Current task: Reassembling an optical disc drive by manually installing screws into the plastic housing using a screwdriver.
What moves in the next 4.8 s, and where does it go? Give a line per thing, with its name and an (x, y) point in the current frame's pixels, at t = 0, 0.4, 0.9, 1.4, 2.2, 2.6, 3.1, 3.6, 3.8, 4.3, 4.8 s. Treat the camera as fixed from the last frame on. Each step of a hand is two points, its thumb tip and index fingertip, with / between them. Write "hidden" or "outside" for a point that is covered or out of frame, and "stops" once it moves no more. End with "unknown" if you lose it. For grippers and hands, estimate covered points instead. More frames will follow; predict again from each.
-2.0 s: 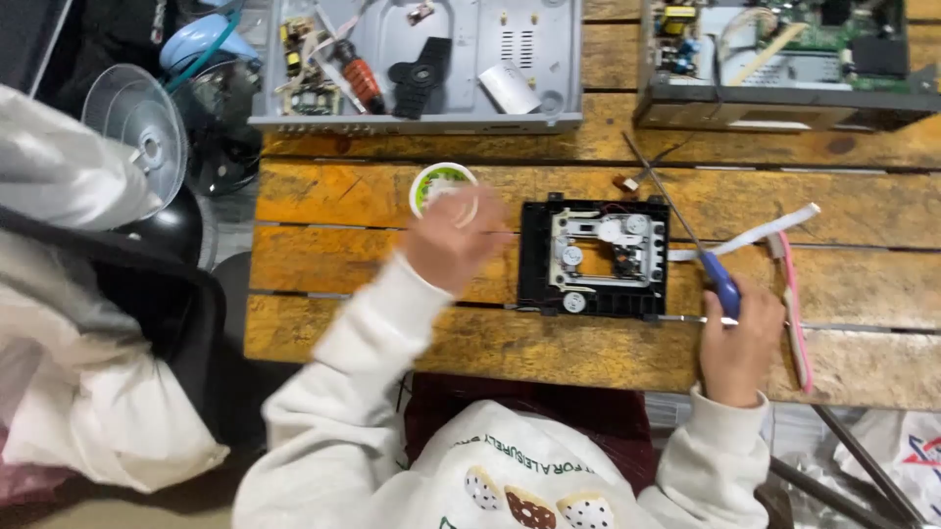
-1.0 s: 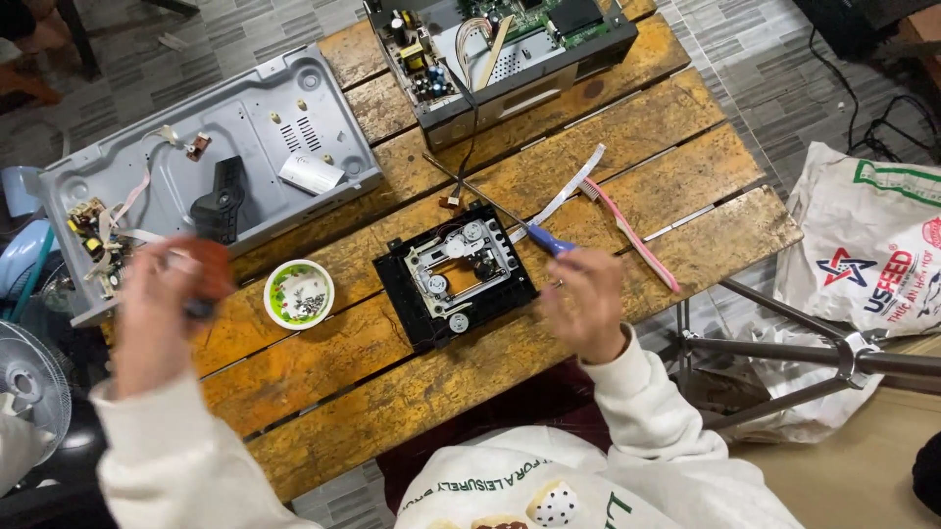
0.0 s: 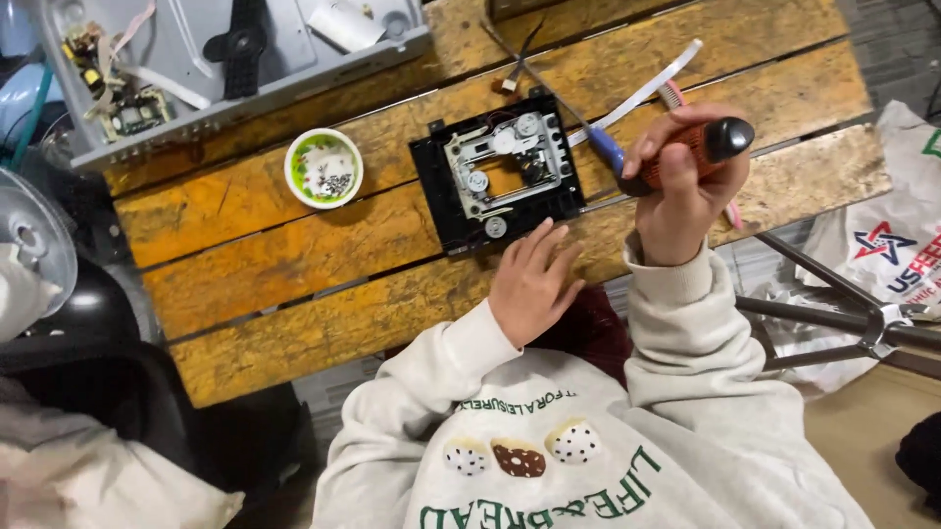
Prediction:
orange and black handled screwdriver: (681, 154) (672, 148) (663, 159) (627, 155) (640, 183) (605, 175) (627, 129) (640, 145) (658, 128) (631, 118) (680, 163)
right hand: (678, 138)/(682, 115) (651, 123)/(659, 123) (632, 161)/(643, 154) (588, 151)/(603, 147) (613, 218)/(613, 212) (621, 213)/(574, 216) (597, 131)/(600, 131) (601, 179)/(616, 182) (652, 174)/(642, 146) (606, 122)/(598, 111) (696, 210)/(667, 171)

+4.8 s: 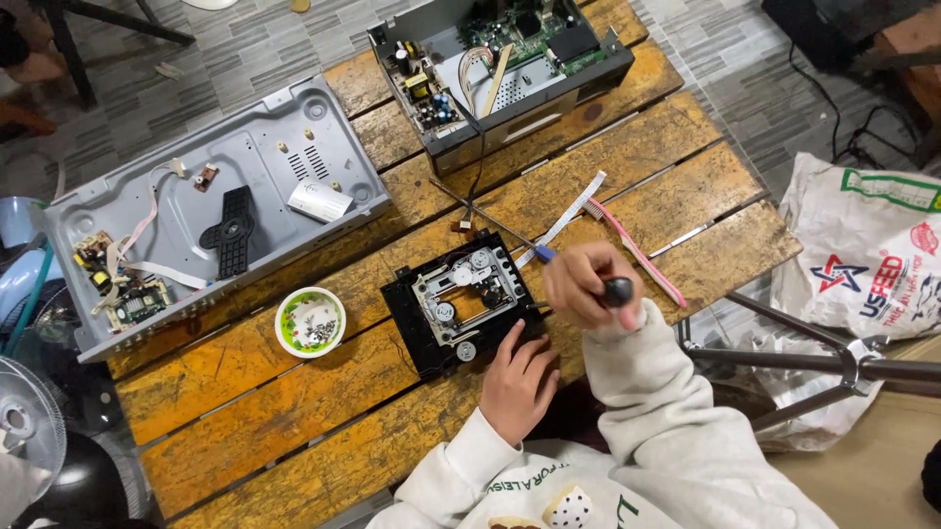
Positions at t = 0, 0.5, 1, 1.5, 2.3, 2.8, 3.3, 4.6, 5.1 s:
orange and black handled screwdriver: (604, 294) (577, 283) (595, 322) (583, 282) (559, 308) (569, 324) (560, 304) (562, 315) (554, 301)
right hand: (629, 329)/(599, 297) (541, 281)/(550, 282) (601, 366)/(595, 354) (570, 273)/(566, 273) (559, 331)/(551, 289) (529, 334)/(550, 307) (579, 321)/(569, 282) (586, 285)/(576, 276) (572, 306)/(546, 272)

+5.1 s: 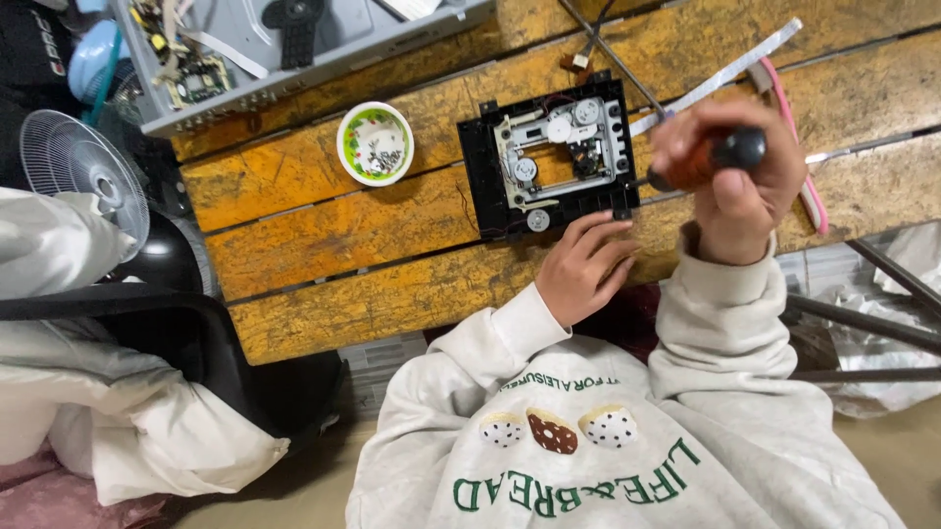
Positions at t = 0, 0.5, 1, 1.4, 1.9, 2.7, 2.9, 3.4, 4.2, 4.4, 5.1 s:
orange and black handled screwdriver: (695, 162) (723, 170) (722, 170) (766, 169) (827, 193) (803, 184) (803, 184) (802, 181) (814, 186) (803, 185) (789, 174)
left hand: (634, 258)/(634, 245) (609, 179)/(613, 176) (621, 193)/(608, 190) (615, 183)/(608, 177) (620, 181)/(607, 179) (614, 172)/(619, 153) (484, 97)/(495, 120) (368, 141)/(367, 131) (392, 187)/(404, 167) (464, 215)/(470, 205) (546, 228)/(532, 203)
right hand: (721, 173)/(698, 120) (691, 169)/(698, 154) (678, 148)/(692, 150) (711, 155)/(719, 167) (875, 189)/(898, 179) (892, 173)/(884, 170) (894, 180)/(882, 179) (882, 169)/(874, 166) (900, 183)/(877, 181) (900, 185)/(872, 179) (874, 150)/(847, 157)

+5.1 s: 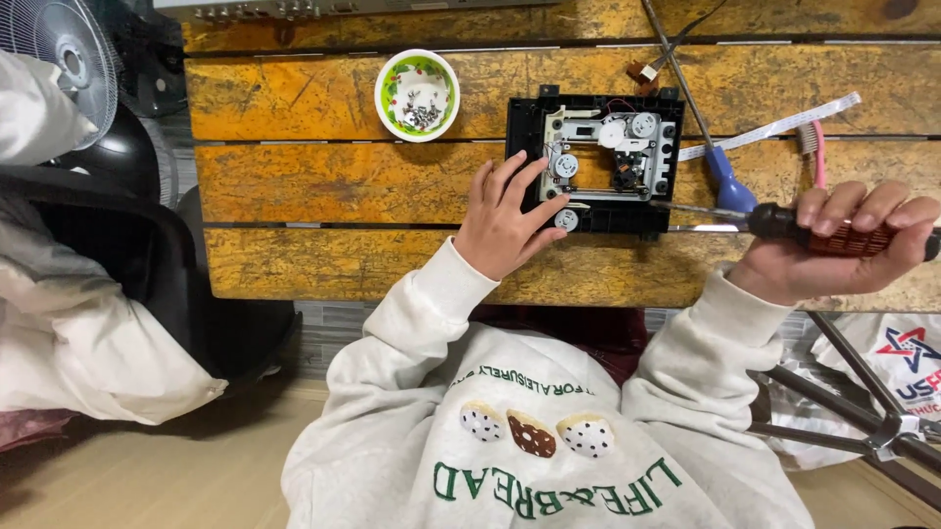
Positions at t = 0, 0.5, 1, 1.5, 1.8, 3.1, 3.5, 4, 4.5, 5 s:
orange and black handled screwdriver: (826, 234) (702, 196) (690, 189) (642, 175) (627, 189) (773, 193) (776, 191) (776, 186) (691, 215) (781, 180)
left hand: (570, 228)/(563, 199) (571, 240)/(546, 164) (576, 244)/(554, 168) (578, 241)/(555, 171) (578, 241)/(558, 177) (613, 253)/(604, 174) (614, 243)/(638, 169) (619, 242)/(639, 173) (613, 240)/(630, 187) (604, 220)/(609, 198)
right hand: (918, 231)/(886, 231) (749, 171)/(742, 180) (737, 160)/(731, 170) (645, 170)/(673, 145) (616, 172)/(646, 162) (832, 138)/(835, 154) (847, 146)/(839, 162) (846, 141)/(838, 155) (640, 219)/(645, 213) (752, 159)/(747, 172)

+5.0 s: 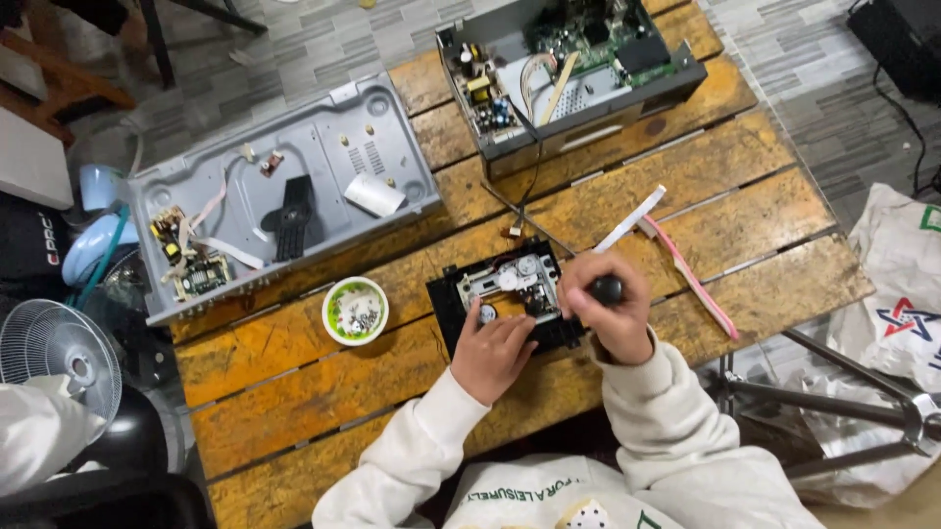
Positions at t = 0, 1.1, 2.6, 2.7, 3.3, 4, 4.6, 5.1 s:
orange and black handled screwdriver: (597, 292) (600, 313) (631, 351) (633, 358) (623, 342) (600, 315) (573, 251) (547, 249)
left hand: (537, 340)/(532, 323) (534, 333)/(525, 334) (462, 314)/(457, 309) (468, 317)/(464, 311) (491, 335)/(482, 332) (464, 315)/(461, 319) stops
right hand: (570, 287)/(576, 294) (577, 307)/(583, 308) (649, 342)/(660, 350) (649, 351)/(663, 357) (653, 330)/(655, 334) (623, 301)/(629, 304) (549, 247)/(558, 245) (570, 241)/(543, 219)

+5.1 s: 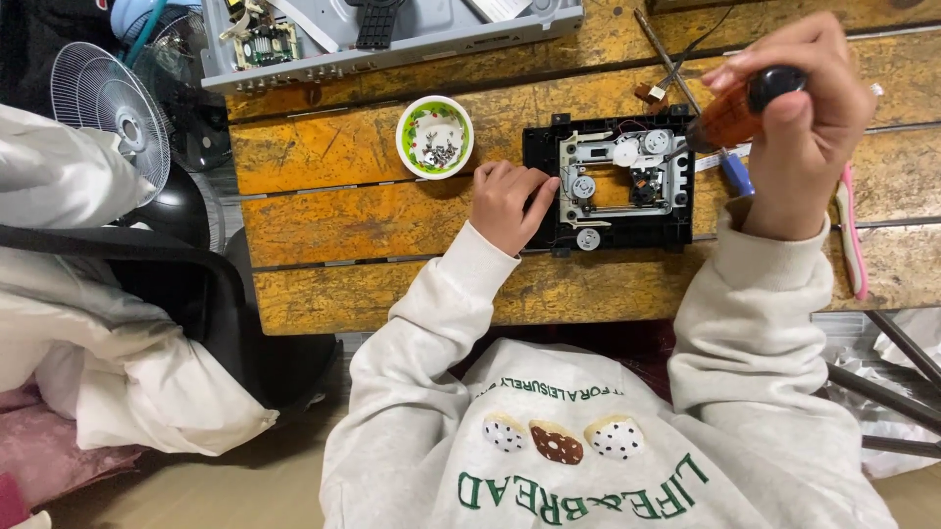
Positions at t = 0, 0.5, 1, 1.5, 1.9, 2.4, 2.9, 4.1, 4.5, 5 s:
orange and black handled screwdriver: (732, 115) (767, 120) (759, 141) (773, 127) (763, 137) (783, 124) (778, 123) (782, 137) (822, 133) (886, 124)
left hand: (557, 180)/(548, 184) (557, 182)/(549, 188) (558, 184)/(548, 190) (557, 185)/(548, 190) (556, 186)/(548, 189) (555, 186)/(546, 191) (556, 186)/(546, 190) (562, 182)/(552, 171) (659, 158)/(651, 155) (666, 144)/(649, 162)
right hand: (789, 106)/(738, 70) (799, 107)/(839, 81) (745, 154)/(823, 112) (855, 112)/(814, 44) (774, 143)/(823, 86) (886, 87)/(861, 54) (859, 112)/(798, 79) (825, 119)/(812, 103) (882, 114)/(859, 104) outside/(938, 95)

